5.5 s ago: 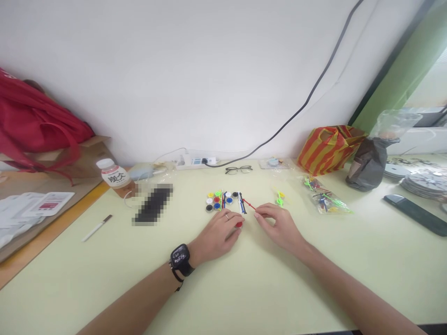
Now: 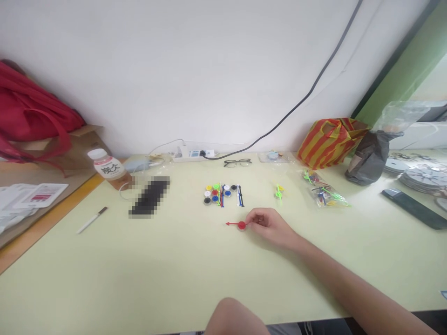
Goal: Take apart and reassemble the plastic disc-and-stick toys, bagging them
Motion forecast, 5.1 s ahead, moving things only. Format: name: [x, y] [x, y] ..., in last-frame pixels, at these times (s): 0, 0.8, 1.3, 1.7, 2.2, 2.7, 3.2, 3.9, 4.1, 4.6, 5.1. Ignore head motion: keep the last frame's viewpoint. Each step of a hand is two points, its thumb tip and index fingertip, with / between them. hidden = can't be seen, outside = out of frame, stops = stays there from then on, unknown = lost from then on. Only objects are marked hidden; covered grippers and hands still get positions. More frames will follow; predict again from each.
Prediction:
right hand: [248, 226]/[245, 228] [247, 229]/[240, 233] [250, 229]/[237, 229] [254, 227]/[239, 227] [253, 214]/[252, 222] [260, 207]/[265, 219] [257, 211]/[258, 220] [256, 213]/[258, 222] [256, 213]/[258, 222] [255, 216]/[259, 225] [254, 217]/[258, 228]

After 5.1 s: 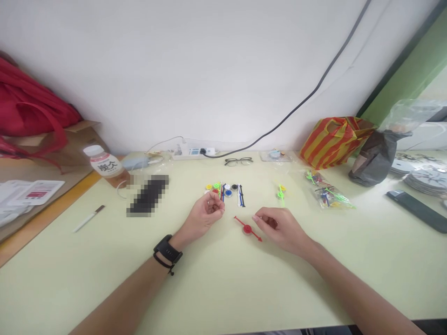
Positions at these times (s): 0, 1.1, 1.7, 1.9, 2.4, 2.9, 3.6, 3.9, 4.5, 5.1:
red plastic stick: [248, 229] [248, 229] [248, 229] [248, 229] [260, 207] [275, 194] [282, 193] stops
red plastic disc: [247, 229] [247, 229] [247, 228] [247, 229] [263, 210] [275, 196] stops
blue plastic stick: [241, 196] [241, 196] [241, 196] [241, 196] [241, 196] [241, 196] [241, 196] [241, 196] [246, 193] [251, 204]
left hand: [226, 211]/[218, 205] [222, 211]/[218, 202] [233, 217]/[227, 207] [234, 216]/[229, 213] [230, 208]/[232, 208] [233, 217]/[230, 205] [233, 213]/[229, 205] [228, 201]/[226, 216] [232, 218]/[239, 210] [236, 217]/[237, 198]
right hand: [256, 219]/[260, 230] [257, 221]/[259, 230] [253, 227]/[248, 228] [252, 232]/[247, 235] [266, 214]/[264, 221] [278, 198]/[273, 198] [246, 229]/[236, 211] [246, 228]/[236, 215] [252, 222]/[245, 210] [253, 214]/[247, 201]

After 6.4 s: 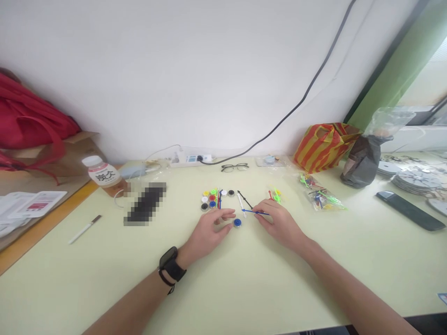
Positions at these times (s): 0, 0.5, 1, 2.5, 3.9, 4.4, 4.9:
blue plastic stick: [255, 212] [252, 215] [244, 223] [240, 232] [242, 230] stops
left hand: [233, 225]/[235, 212] [232, 218]/[231, 223] [239, 234]/[241, 229] [240, 229]/[242, 227] [241, 229]/[241, 222] [239, 226]/[240, 219] [242, 228]/[242, 223]
right hand: [259, 215]/[253, 215] [256, 213]/[255, 219] [253, 216]/[262, 228] [251, 221]/[249, 222] [248, 231]/[245, 203] [250, 222]/[261, 236] [246, 233]/[247, 236]

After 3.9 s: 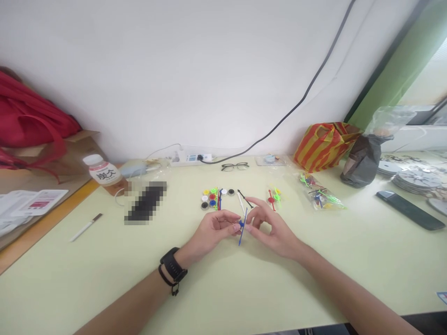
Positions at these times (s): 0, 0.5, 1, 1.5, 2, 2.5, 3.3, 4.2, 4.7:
blue plastic stick: [242, 227] [241, 229] [242, 226] [254, 224] [264, 205] stops
blue plastic disc: [242, 224] [240, 222] [243, 224] hidden hidden hidden [266, 207] stops
white plastic stick: [241, 202] [241, 202] [241, 202] [241, 202] [241, 202] [241, 202] [241, 215] [230, 226] hidden
left hand: [241, 227]/[242, 220] [239, 224]/[240, 218] [242, 226]/[242, 222] [243, 228]/[244, 227] [244, 229]/[243, 233] [244, 238]/[246, 241] [235, 230]/[242, 216] [232, 229]/[235, 232] [237, 236]/[240, 239]
right hand: [248, 229]/[245, 201] [251, 220]/[261, 234] [246, 231]/[247, 234] [258, 229]/[267, 235] [268, 209]/[270, 213] [249, 227]/[241, 219] [249, 232]/[241, 225] [250, 221]/[245, 206] [245, 224]/[238, 205]

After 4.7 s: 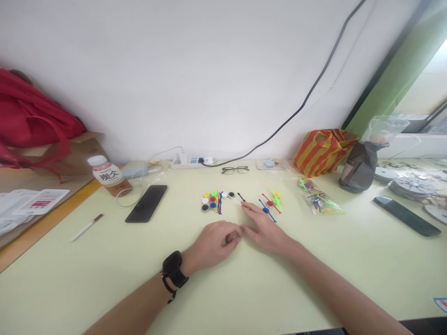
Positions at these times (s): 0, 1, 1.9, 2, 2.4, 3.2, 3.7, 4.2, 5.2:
white plastic stick: hidden hidden [246, 224] [242, 229] [237, 230] [237, 224] [237, 224] [243, 230] [245, 232]
white plastic disc: [225, 195] [225, 195] [237, 229] [237, 228] [238, 228] [236, 222] [237, 224] [239, 231] [241, 227]
left hand: [236, 239]/[240, 241] [237, 235]/[239, 239] [239, 232]/[237, 232] [239, 233]/[238, 230] [244, 236]/[244, 228] [239, 228]/[236, 219] [240, 229]/[237, 218] [241, 237]/[243, 231] [243, 231]/[242, 227]
right hand: [245, 227]/[238, 208] [248, 223]/[244, 217] [261, 220]/[265, 226] [258, 222]/[261, 228] [251, 224]/[251, 230] [242, 237]/[238, 221] [244, 235]/[237, 221] [248, 224]/[245, 219] [254, 214]/[251, 204]

